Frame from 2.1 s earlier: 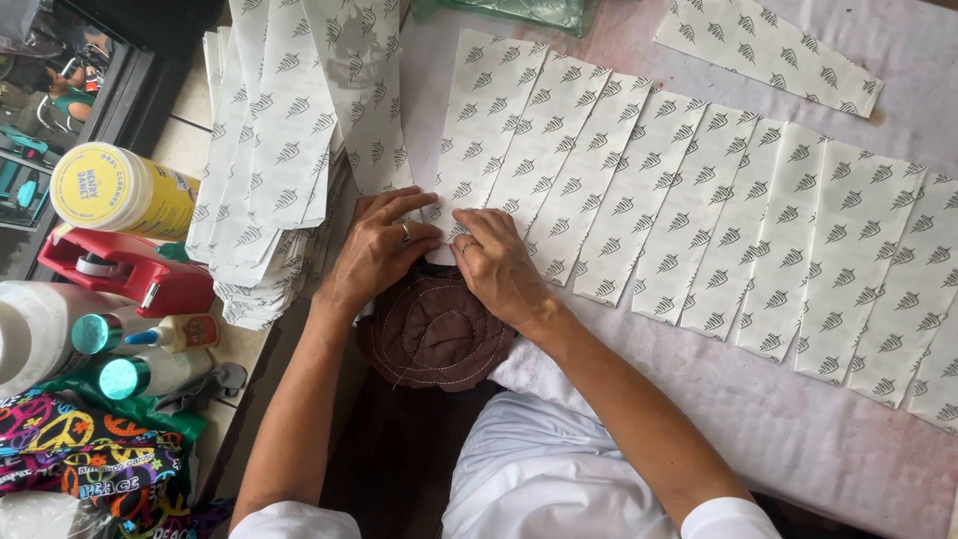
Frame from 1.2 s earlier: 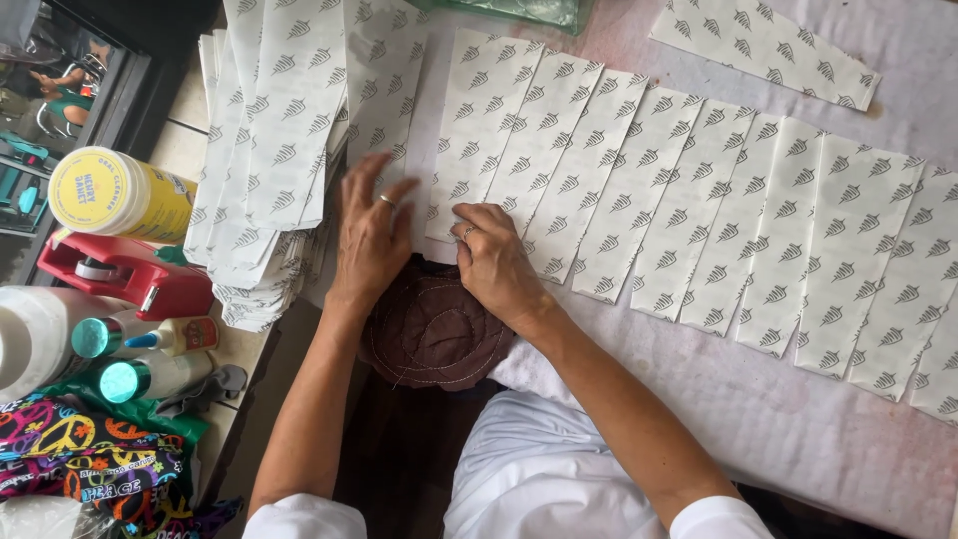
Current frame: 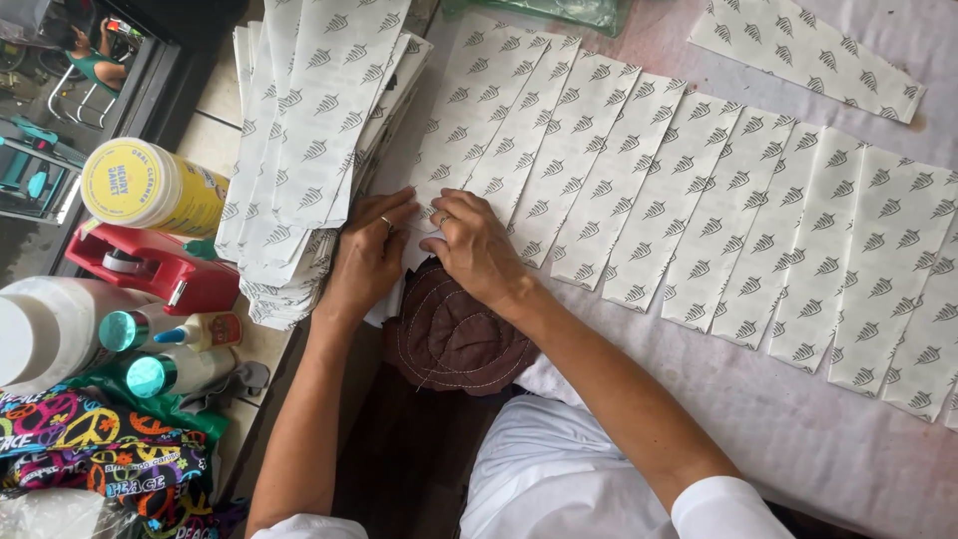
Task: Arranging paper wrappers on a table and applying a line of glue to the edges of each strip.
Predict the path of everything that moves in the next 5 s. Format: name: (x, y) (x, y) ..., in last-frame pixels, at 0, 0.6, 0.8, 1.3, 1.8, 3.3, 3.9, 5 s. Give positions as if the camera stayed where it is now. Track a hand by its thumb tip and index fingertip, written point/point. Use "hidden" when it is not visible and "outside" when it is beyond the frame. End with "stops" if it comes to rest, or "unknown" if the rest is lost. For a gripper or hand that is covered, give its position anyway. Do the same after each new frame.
left hand: (406, 230)/(419, 207) (409, 209)/(412, 207) (411, 207)/(411, 202) (397, 209)/(409, 195) (768, 284)/(791, 269) (926, 426)/outside (954, 403)/outside (907, 375)/(917, 373)
right hand: (423, 242)/(431, 226) (428, 220)/(434, 222) (429, 221)/(433, 222) (472, 240)/(476, 217) outside outside outside outside

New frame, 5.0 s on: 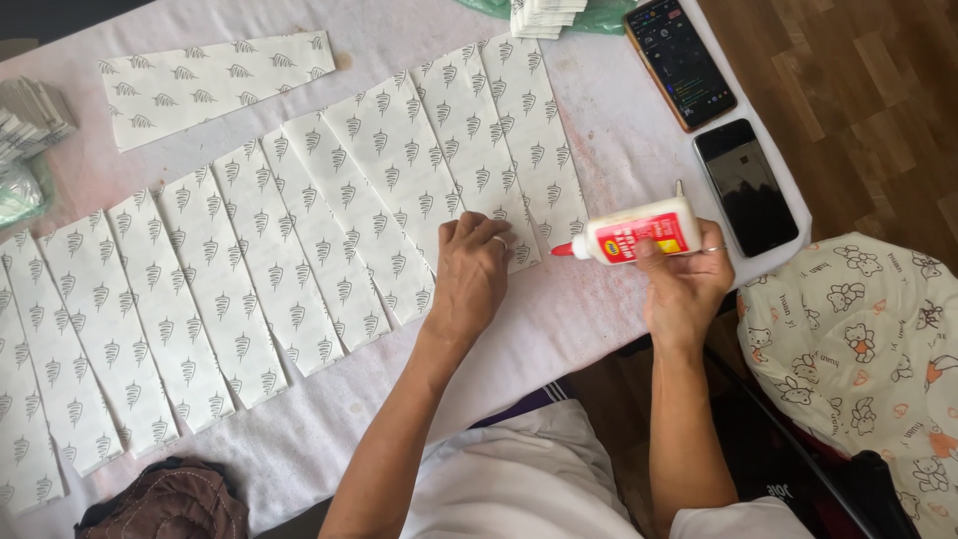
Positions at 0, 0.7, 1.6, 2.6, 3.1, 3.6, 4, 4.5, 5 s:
white glue bottle with red label: (636, 237) (596, 238) (599, 247) (548, 256) (538, 260) (539, 259) (469, 280) (480, 278) (457, 286)
left hand: (508, 248)/(512, 241) (523, 274)/(517, 242) (451, 262)/(458, 257) (471, 289)/(464, 257) (448, 270)/(463, 255) (401, 291)/(403, 286) (424, 326)/(411, 289) (420, 317)/(410, 286) (389, 299)/(406, 287)
right hand: (638, 240)/(674, 223) (596, 249)/(629, 225) (605, 250)/(638, 231) (555, 263)/(584, 236) (547, 265)/(575, 239) (554, 260)/(583, 237) (483, 284)/(507, 257) (494, 283)/(519, 255) (474, 288)/(499, 260)

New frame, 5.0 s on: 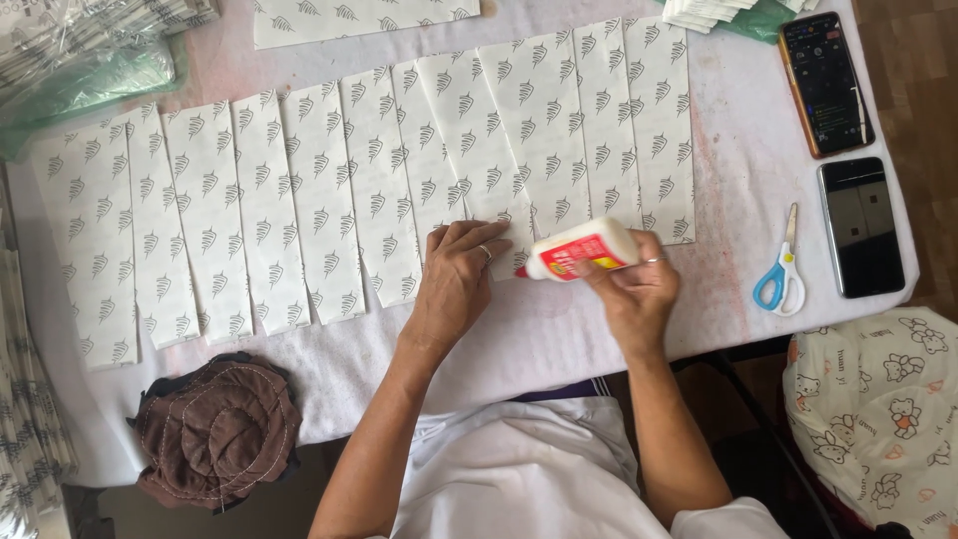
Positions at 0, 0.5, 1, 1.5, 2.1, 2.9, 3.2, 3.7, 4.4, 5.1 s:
white glue bottle with red label: (581, 252) (585, 249) (518, 259) (550, 254) (558, 252) (430, 273) (484, 260) (445, 275) (413, 276) (413, 273)
left hand: (490, 252)/(509, 245) (448, 273)/(448, 258) (465, 303)/(453, 254) (456, 289)/(453, 253) (425, 263)/(446, 252) (398, 317)/(386, 285) (395, 304)/(387, 281) (375, 287)/(388, 282) (338, 319)/(331, 298) (340, 319)/(329, 290)
right hand: (577, 261)/(609, 239) (586, 258)/(620, 237) (516, 272)/(540, 246) (549, 266)/(576, 241) (557, 261)/(584, 236) (433, 285)/(452, 259) (483, 272)/(507, 247) (449, 286)/(471, 258) (412, 288)/(434, 258) (412, 287)/(430, 255)

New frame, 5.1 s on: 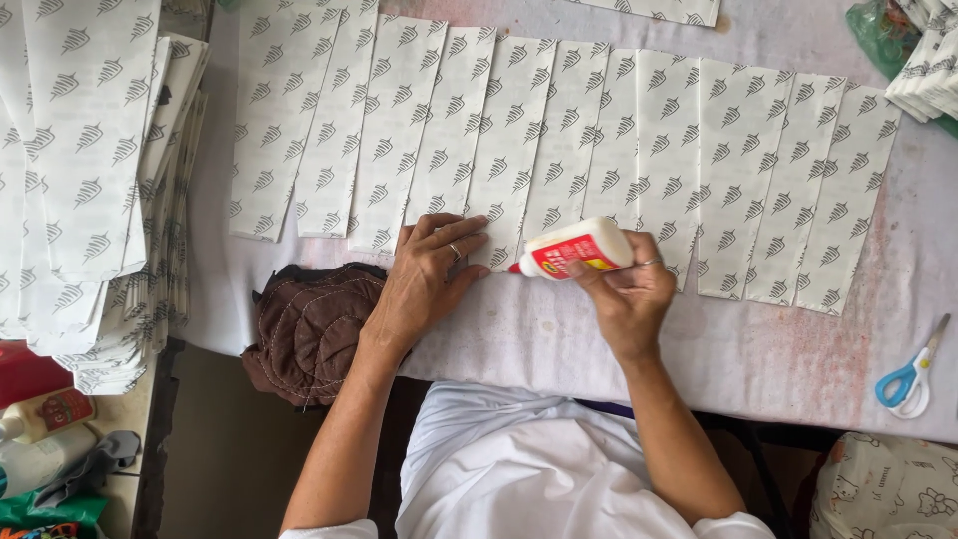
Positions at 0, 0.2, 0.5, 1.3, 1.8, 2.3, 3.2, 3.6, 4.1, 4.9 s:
white glue bottle with red label: (575, 252) (570, 252) (529, 250) (491, 241) (512, 243) (482, 243) (393, 224) (435, 224) (394, 224) (422, 200)
left hand: (487, 270)/(488, 239) (486, 264)/(486, 239) (468, 250)/(488, 241) (425, 285)/(426, 243) (422, 259)/(424, 238) (398, 244)/(423, 242) (355, 269)/(353, 236) (358, 254)/(355, 234) (333, 240)/(354, 236) (304, 228)/(308, 224)
right hand: (570, 264)/(599, 239) (570, 266)/(599, 243) (526, 264)/(554, 244) (484, 253)/(511, 230) (503, 254)/(531, 231) (482, 257)/(507, 232) (388, 236)/(413, 210) (427, 237)/(451, 211) (391, 239)/(413, 212) (420, 213)/(445, 186)

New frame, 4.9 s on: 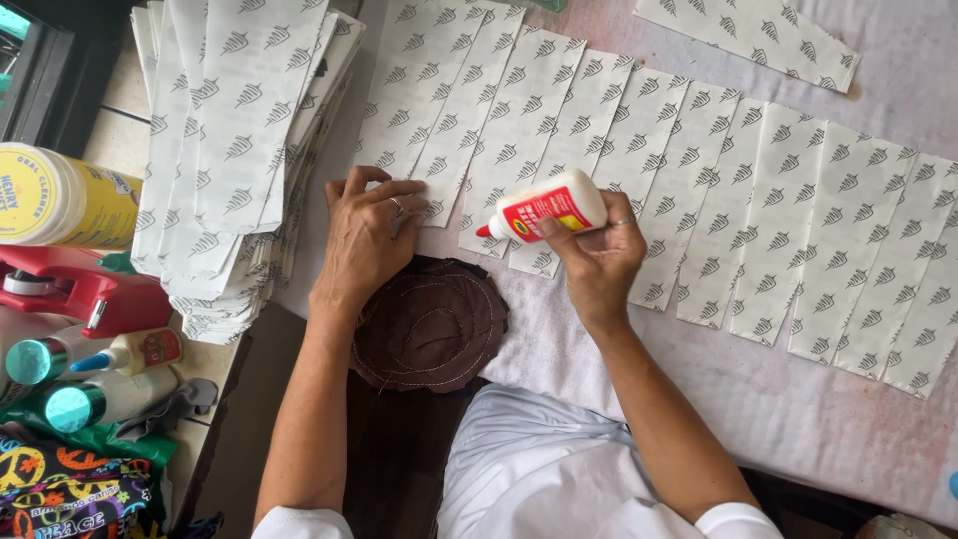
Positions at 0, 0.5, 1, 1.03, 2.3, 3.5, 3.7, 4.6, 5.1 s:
white glue bottle with red label: (546, 210) (490, 191) (441, 190) (445, 191) (468, 188) (407, 178) (386, 171) (709, 358) (705, 389)
left hand: (417, 215)/(423, 213) (415, 227)/(421, 210) (401, 242)/(416, 210) (403, 241)/(416, 210) (351, 195)/(362, 191) (355, 210)/(357, 182) (354, 205)/(357, 180) (447, 317)/(424, 292) (434, 313)/(441, 301)
right hand: (543, 222)/(571, 200) (483, 206)/(513, 183) (437, 207)/(463, 185) (440, 208)/(466, 185) (465, 202)/(491, 178) (404, 195)/(432, 171) (381, 189)/(409, 164) (694, 355)/(699, 331) (591, 350)/(584, 356)

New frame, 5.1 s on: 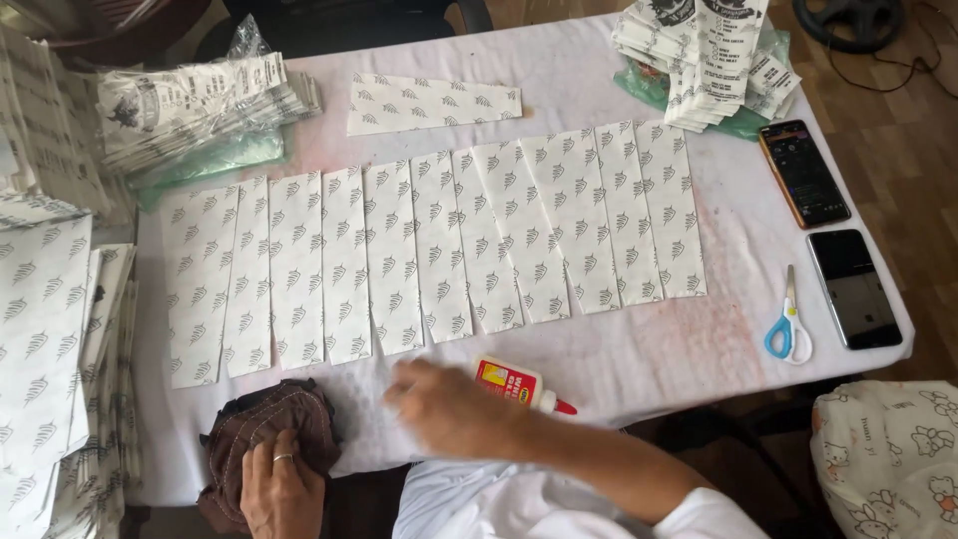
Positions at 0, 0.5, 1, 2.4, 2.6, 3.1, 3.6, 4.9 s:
white printed paper wrapper: (672, 208) (672, 208) (672, 208) (674, 209) (668, 208) (677, 212) (678, 209) (701, 202)
left hand: (285, 447)/(286, 434) (287, 421)/(281, 446) (394, 373)/(383, 372) (673, 299)/(662, 304) (666, 299)/(660, 298) (666, 296)/(669, 291) (663, 302)/(665, 293) (639, 320)/(634, 316)
right hand: (416, 410)/(410, 419) (331, 444)/(327, 449) (638, 338)/(634, 318) (709, 294)/(713, 298) (703, 293)/(714, 296) (707, 288)/(715, 274) (699, 292)/(713, 273) (676, 309)/(672, 306)

